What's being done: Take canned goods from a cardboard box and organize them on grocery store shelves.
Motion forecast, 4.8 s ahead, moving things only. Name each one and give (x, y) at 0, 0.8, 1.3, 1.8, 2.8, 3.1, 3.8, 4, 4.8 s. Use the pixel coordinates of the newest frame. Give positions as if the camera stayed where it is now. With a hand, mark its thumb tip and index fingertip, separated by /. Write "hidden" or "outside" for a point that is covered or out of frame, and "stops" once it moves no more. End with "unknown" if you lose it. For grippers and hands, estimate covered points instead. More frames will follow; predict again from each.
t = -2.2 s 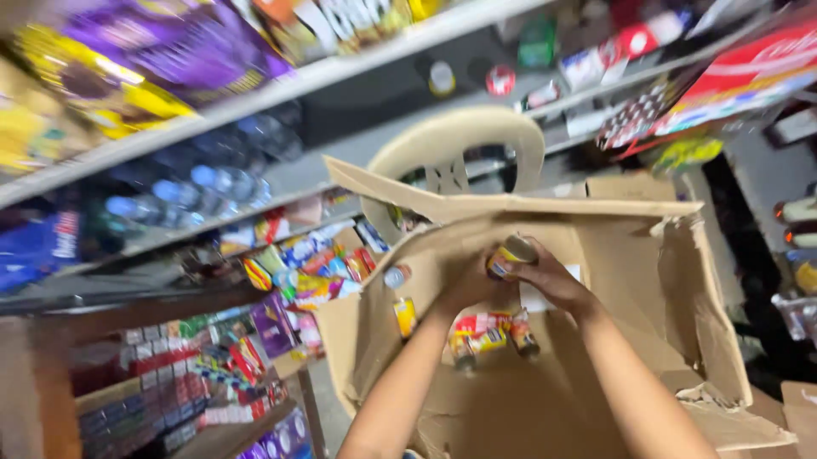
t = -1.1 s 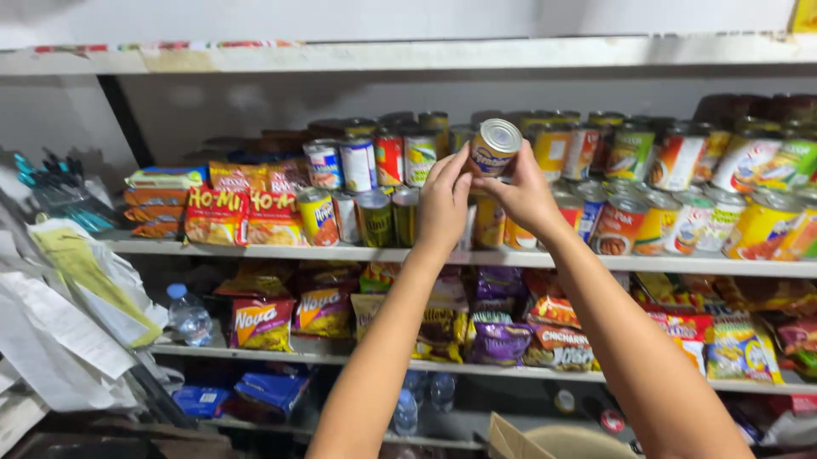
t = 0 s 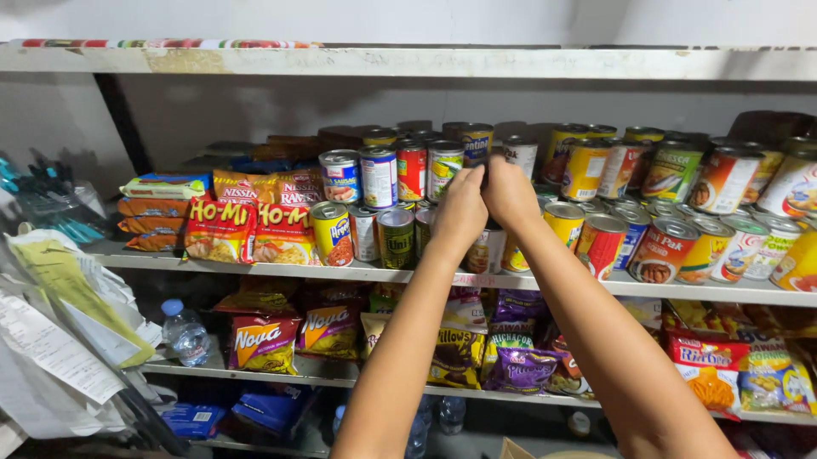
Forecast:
left hand: (475, 188)/(482, 166) outside/(776, 442) outside outside outside outside outside outside outside
right hand: (485, 175)/(492, 170) outside/(794, 449) outside outside outside outside outside outside outside

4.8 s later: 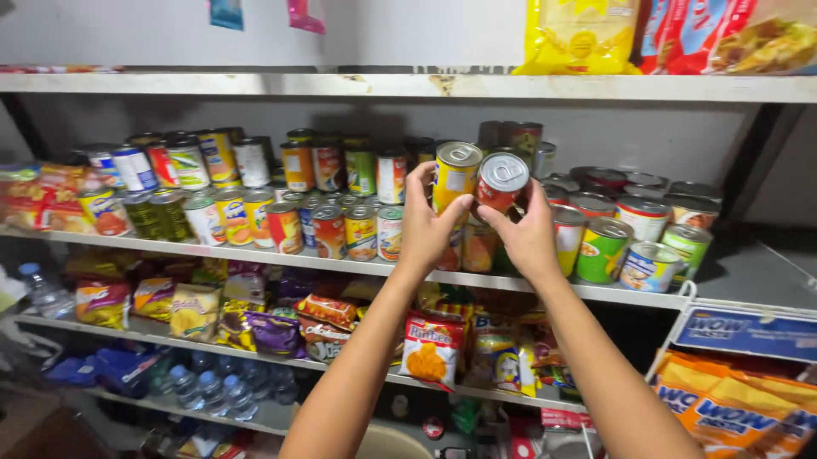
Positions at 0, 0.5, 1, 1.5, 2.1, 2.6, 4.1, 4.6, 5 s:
slim yellow can: (454, 177) (307, 159) (313, 159) (314, 138) stops
red Uni-Pak squid can: (500, 184) (339, 161) (334, 165) (342, 144) stops
short Lucky 7 can with blue band: outside outside outside outside outside hidden outside (323, 425) (333, 285)
left hand: (470, 198)/(436, 163) (318, 169)/(286, 141) (319, 179)/(292, 159) (313, 180)/(294, 160) (350, 437)/(363, 410) outside outside (294, 444)/(323, 405) (321, 314)/(327, 254)
right hand: (481, 209)/(507, 174) (331, 178)/(357, 148) (341, 181)/(358, 175) (350, 177)/(359, 177) (370, 430)/(381, 413) outside outside (327, 435)/(352, 416) (338, 312)/(373, 275)

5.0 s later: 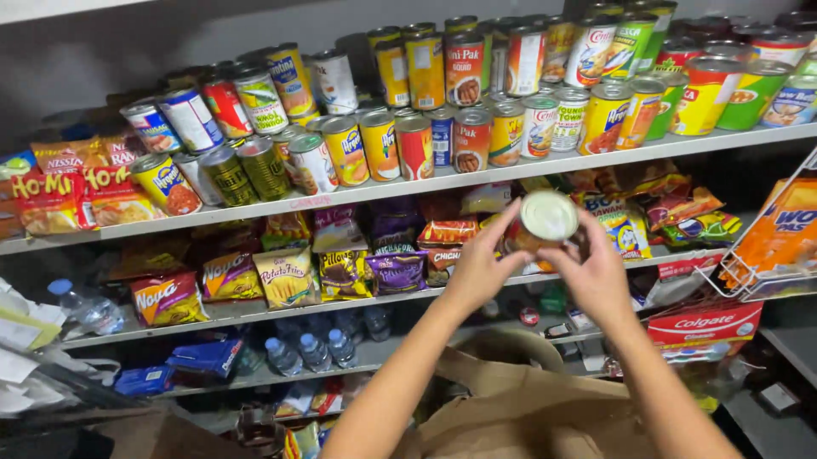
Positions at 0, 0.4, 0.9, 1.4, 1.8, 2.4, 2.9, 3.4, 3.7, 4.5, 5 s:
short Lucky 7 can with blue band: (543, 226) (575, 50) (557, 63) (550, 60) (541, 73) stops
slim red and orange Lucky 7 can: (509, 456) (509, 456) (509, 456) (509, 456) (509, 456) (509, 456) (509, 456) (509, 456) (503, 446) (489, 424) (472, 357)
left hand: (531, 256)/(516, 198) (562, 77)/(544, 28) (549, 87)/(527, 68) (546, 83)/(527, 63) (559, 111)/(556, 73) (516, 384)/(521, 377) (469, 457)/(463, 443) (453, 452)/(431, 445) outside (479, 448)/(481, 427) (480, 380)/(470, 319)
right hand: (541, 249)/(563, 207) (571, 71)/(611, 24) (562, 78)/(588, 62) (560, 87)/(581, 70) (570, 96)/(580, 68) (525, 392)/(527, 374) (490, 446)/(489, 434) (492, 436)/(483, 420) (492, 441)/(479, 424) outside/(492, 449) (474, 376)/(485, 337)

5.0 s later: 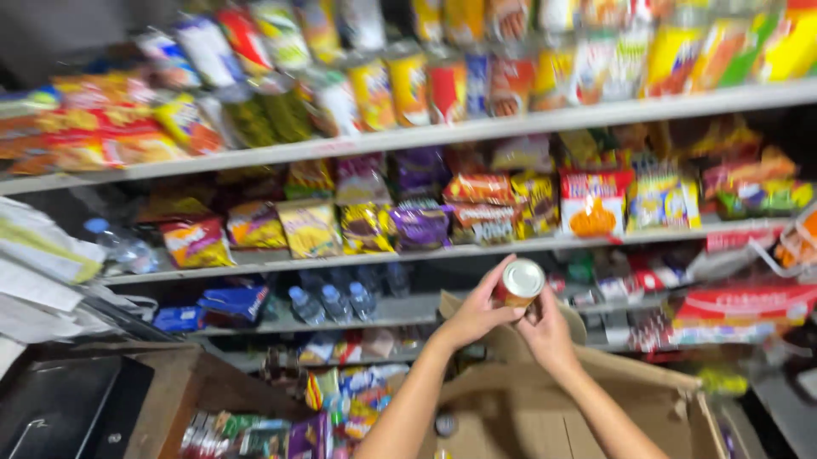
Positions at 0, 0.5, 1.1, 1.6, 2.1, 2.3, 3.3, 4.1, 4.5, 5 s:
slim red and orange Lucky 7 can: (520, 284) (380, 39) outside outside stops
red Uni-Pak squid can: (446, 425) (446, 425) (446, 425) (446, 425) (446, 425) (446, 425) (446, 425) (477, 369) (497, 385) (494, 380)
left hand: (521, 313)/(514, 256) (405, 77)/(380, 17) (385, 9)/outside (383, 20)/(383, 3) outside (405, 20)/outside (524, 385)/(523, 376) (475, 374)/(469, 362) (493, 370)/(488, 355) (501, 400)/(493, 365)
right hand: (512, 312)/(527, 276) (421, 79)/(424, 21) (393, 16)/outside (399, 13)/(400, 6) outside (418, 23)/outside (526, 387)/(523, 380) (485, 378)/(480, 362) (497, 391)/(492, 366) (492, 403)/(492, 369)

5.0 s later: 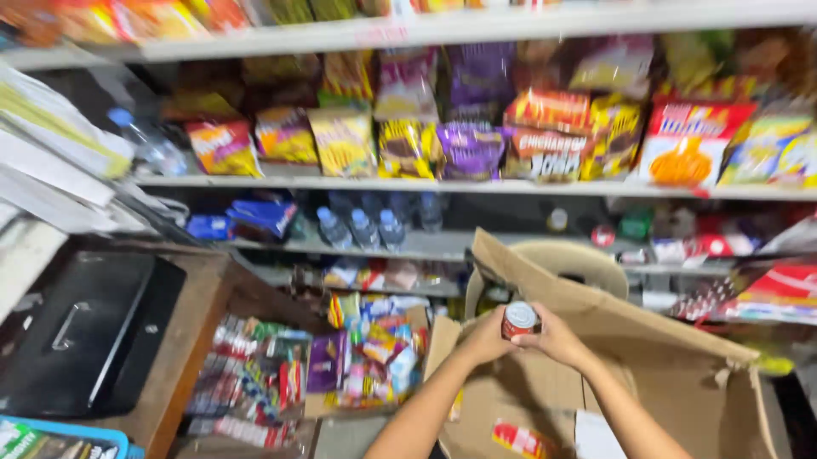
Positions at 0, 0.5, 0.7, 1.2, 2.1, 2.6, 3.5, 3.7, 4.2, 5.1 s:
red Uni-Pak squid can: (518, 323) (474, 173) (413, 28) outside outside outside stops
slim yellow can: (456, 407) hidden hidden hidden hidden hidden hidden hidden hidden (509, 346)
large open cardboard box: (587, 382) (587, 382) (587, 382) (587, 382) (587, 382) (587, 382) (587, 382) (587, 382) (587, 382) (624, 355)
left hand: (523, 342)/(519, 308) (474, 205)/(457, 142) (405, 70)/outside outside outside (437, 16)/outside (560, 334)/(565, 320) (546, 324)/(547, 312) (499, 330)/(492, 325) (477, 280)/(470, 278)
right hand: (514, 343)/(517, 312) (466, 200)/(496, 154) (404, 67)/outside outside outside (453, 14)/outside (546, 335)/(547, 329) (539, 341)/(540, 328) (513, 335)/(519, 311) (507, 355)/(515, 333)

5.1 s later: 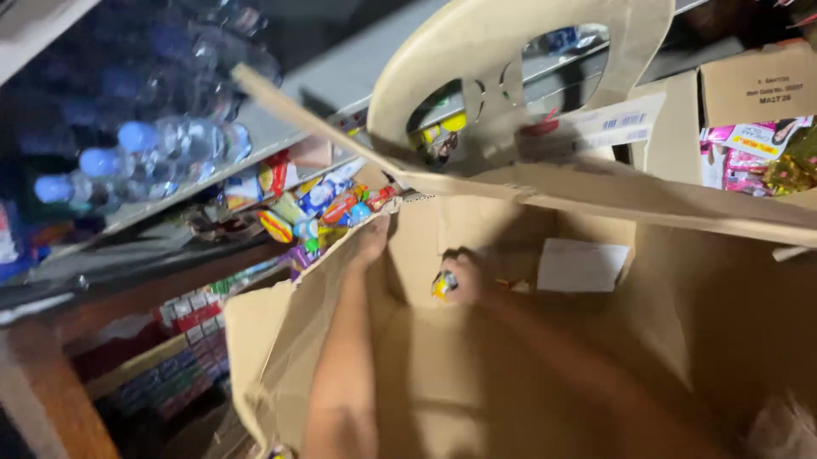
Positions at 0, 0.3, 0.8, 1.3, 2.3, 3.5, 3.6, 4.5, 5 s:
slim yellow can: (444, 283) (470, 311) (458, 277) (290, 217) hidden hidden hidden hidden hidden
large open cardboard box: (536, 319) outside outside outside outside outside outside hidden hidden
left hand: (386, 214)/(383, 211) (442, 300)/(439, 281) (475, 297)/(462, 260) (306, 279)/(264, 193) unknown
right hand: (444, 297)/(444, 268) (474, 326)/(457, 296) (452, 320)/(435, 273) (301, 260)/(286, 168) unknown

